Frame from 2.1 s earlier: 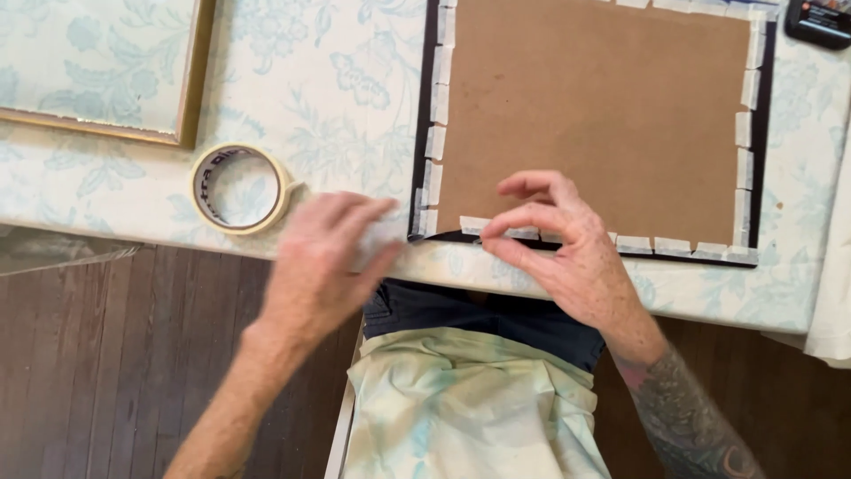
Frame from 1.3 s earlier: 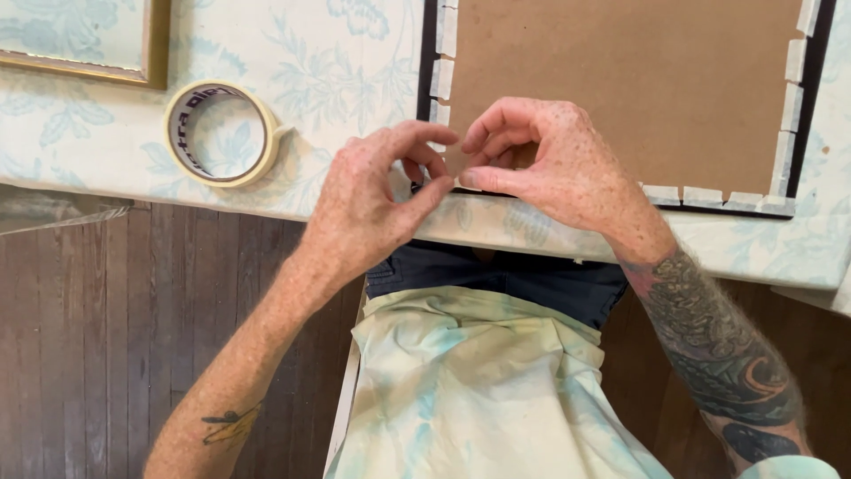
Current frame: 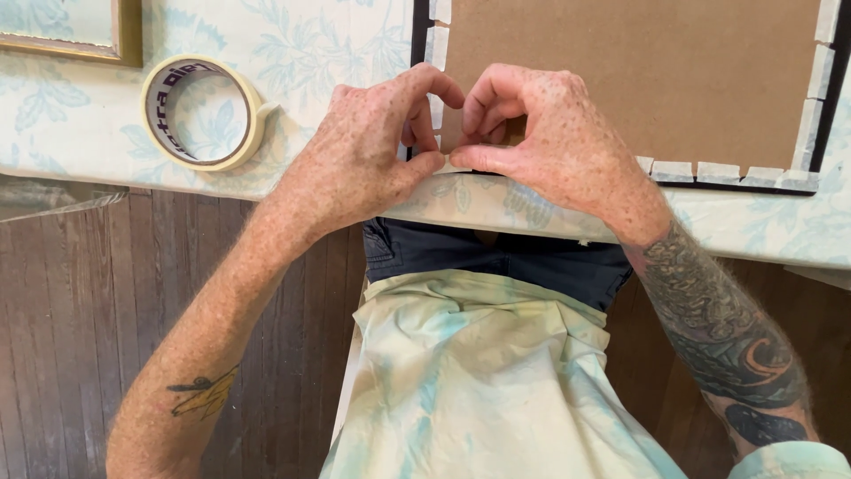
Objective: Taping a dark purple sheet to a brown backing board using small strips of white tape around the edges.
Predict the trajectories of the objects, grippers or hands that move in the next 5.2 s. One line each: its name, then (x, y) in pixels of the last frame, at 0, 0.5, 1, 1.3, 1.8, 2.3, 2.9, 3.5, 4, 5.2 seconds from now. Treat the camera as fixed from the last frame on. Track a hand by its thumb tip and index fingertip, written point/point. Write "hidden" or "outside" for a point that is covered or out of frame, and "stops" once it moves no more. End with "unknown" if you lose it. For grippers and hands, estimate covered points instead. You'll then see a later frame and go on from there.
left hand: (434, 164)/(457, 115) (423, 195)/(432, 128) (393, 153)/(405, 165) (419, 161)/(403, 159) (416, 157)/(404, 163) stops
right hand: (450, 163)/(474, 140) (461, 160)/(484, 135) (463, 148)/(484, 131) (458, 148)/(480, 128) (447, 160)/(467, 142) (454, 152)/(472, 136) (443, 163)/(467, 139) (438, 171)/(468, 139) (441, 168)/(465, 141) (507, 135)/(483, 109)

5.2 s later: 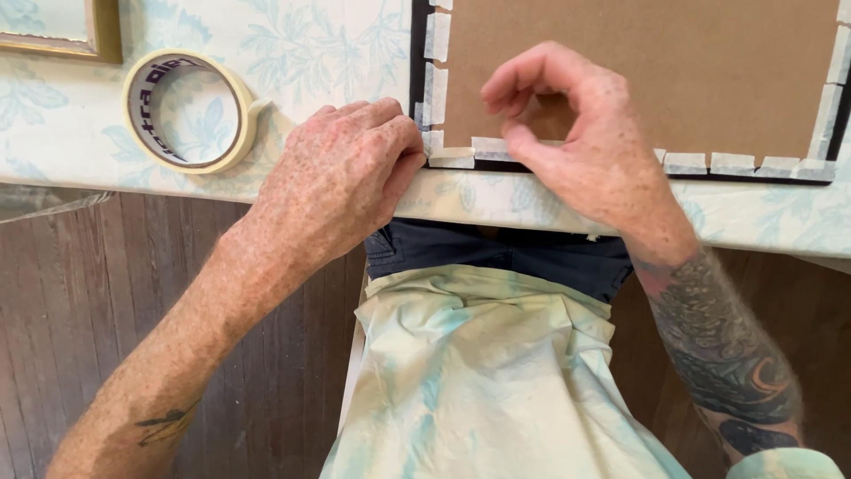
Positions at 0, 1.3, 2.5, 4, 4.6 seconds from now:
left hand: (418, 149)/(403, 157) (417, 153)/(404, 155) (449, 158)/(438, 157) (441, 146)/(427, 147) (431, 136)/(418, 135)
right hand: (515, 128)/(489, 101) (427, 161)/(431, 105) (481, 151)/(455, 135) (460, 161)/(475, 153) (452, 151)/(476, 149)

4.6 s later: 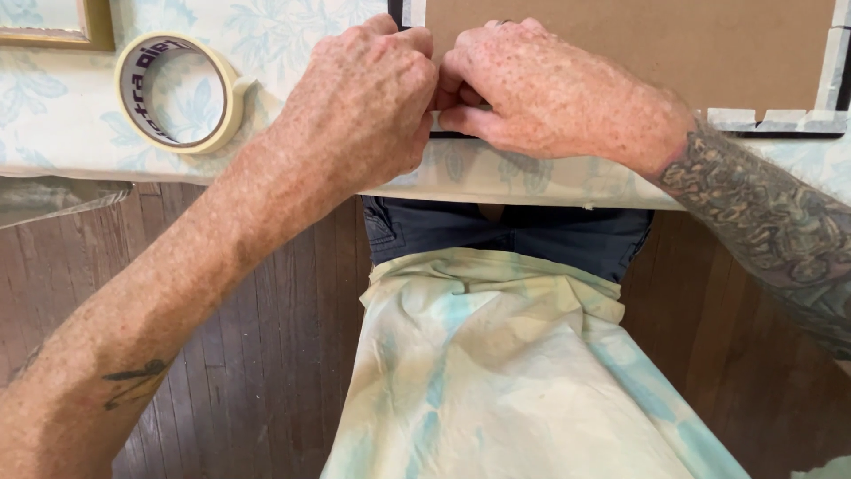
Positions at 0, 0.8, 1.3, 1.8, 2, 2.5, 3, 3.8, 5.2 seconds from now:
left hand: (420, 107)/(407, 107) (405, 101)/(405, 108) (424, 110)/(418, 103) (412, 116)/(404, 105) (422, 122)/(436, 99) (429, 134)/(441, 89) (434, 122)/(408, 53) (374, 63)/(402, 66) (398, 142)/(400, 56)
right hand: (439, 118)/(464, 117) (435, 114)/(483, 116) (454, 119)/(490, 107) (446, 127)/(482, 123) (443, 130)/(459, 105) (458, 130)/(469, 84) (504, 133)/(478, 99) (476, 116)/(429, 97) (485, 133)/(422, 114)

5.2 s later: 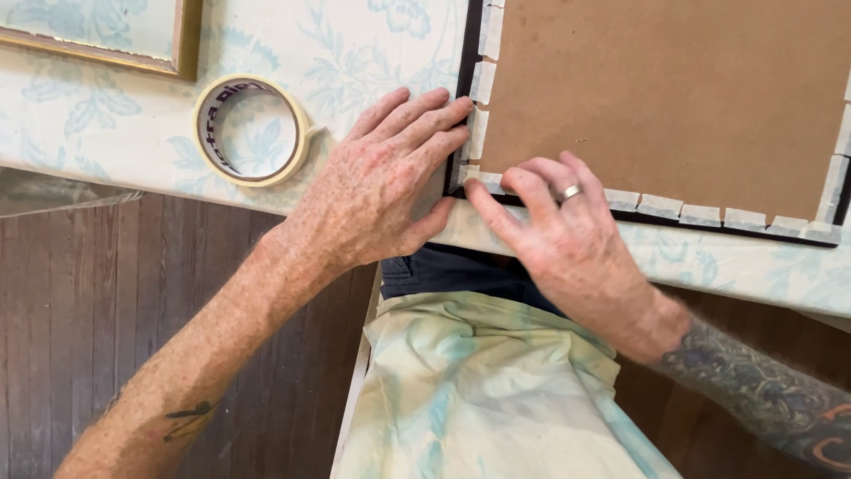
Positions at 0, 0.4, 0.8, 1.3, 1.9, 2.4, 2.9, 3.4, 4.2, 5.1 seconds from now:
roll of masking tape: (250, 129) (250, 129) (250, 129) (250, 129) (250, 129) (250, 129) (255, 129) (256, 133) (320, 159) (324, 155)
left hand: (450, 203)/(466, 131) (451, 202)/(467, 127) (453, 206)/(472, 127) (481, 203)/(484, 184) (479, 194)/(475, 183) (481, 218)/(470, 191) (306, 179)/(297, 138) (301, 174)/(285, 135) (377, 173)/(385, 145) (366, 156)/(377, 152)
right hand: (530, 206)/(478, 184) (520, 194)/(481, 176) (557, 189)/(505, 157) (563, 186)/(524, 167) (498, 171)/(516, 176) (475, 167)/(496, 180) (503, 187)/(530, 193) (463, 161)/(477, 171) (402, 156)/(386, 140) (377, 151)/(380, 144)

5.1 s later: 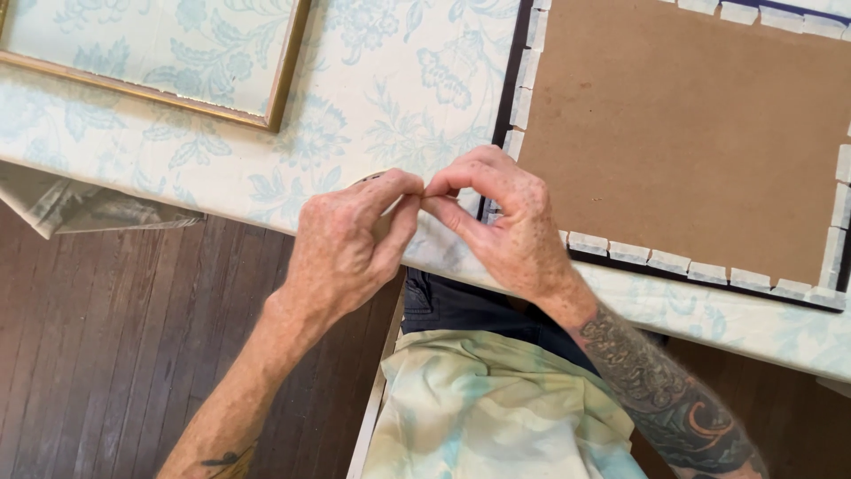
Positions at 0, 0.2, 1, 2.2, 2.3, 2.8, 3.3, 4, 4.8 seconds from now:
roll of masking tape: (376, 200) (378, 228) (309, 165) stops
small strip of white tape: (423, 197) (397, 194) (551, 249) (489, 242) (487, 243) (480, 238) (484, 237) (481, 243) (484, 232)
left hand: (412, 202)/(421, 199) (389, 199)/(399, 207) (432, 226)/(424, 209) (480, 224)/(475, 231) (474, 223)/(475, 231) stops
right hand: (423, 199)/(426, 194) (394, 212)/(400, 198) (558, 252)/(560, 247) (498, 240)/(510, 233) (495, 239)/(513, 236) (487, 237)/(513, 241) (484, 237)/(509, 235) (478, 246)/(514, 246) (488, 237)/(523, 240)

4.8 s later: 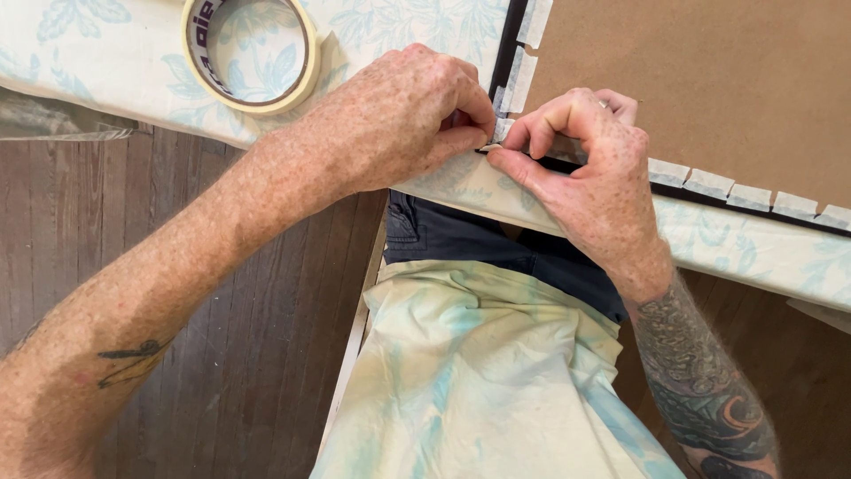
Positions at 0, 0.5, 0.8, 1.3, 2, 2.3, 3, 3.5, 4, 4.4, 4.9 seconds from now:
small strip of white tape: (489, 148) (490, 143) (490, 143) (502, 142) (503, 141) (499, 144) (512, 132) (503, 141) (496, 143) stops
left hand: (474, 135)/(469, 150) (473, 137)/(468, 147) (473, 139)/(475, 143) (471, 156)/(472, 146) (477, 147)/(477, 144) (479, 147)/(476, 146) (495, 142)/(485, 145) (490, 153)/(481, 143) (471, 143)/(475, 125) (456, 134)/(529, 75) (442, 142)/(501, 95)
right hand: (493, 154)/(541, 158) (489, 149)/(534, 152) (484, 147)/(531, 144) (488, 148)/(524, 133) (492, 151)/(514, 115) (517, 148)/(519, 111) (516, 152)/(520, 102) (515, 153)/(519, 112) (492, 153)/(498, 144) (489, 147)/(502, 137) (492, 147)/(503, 145)

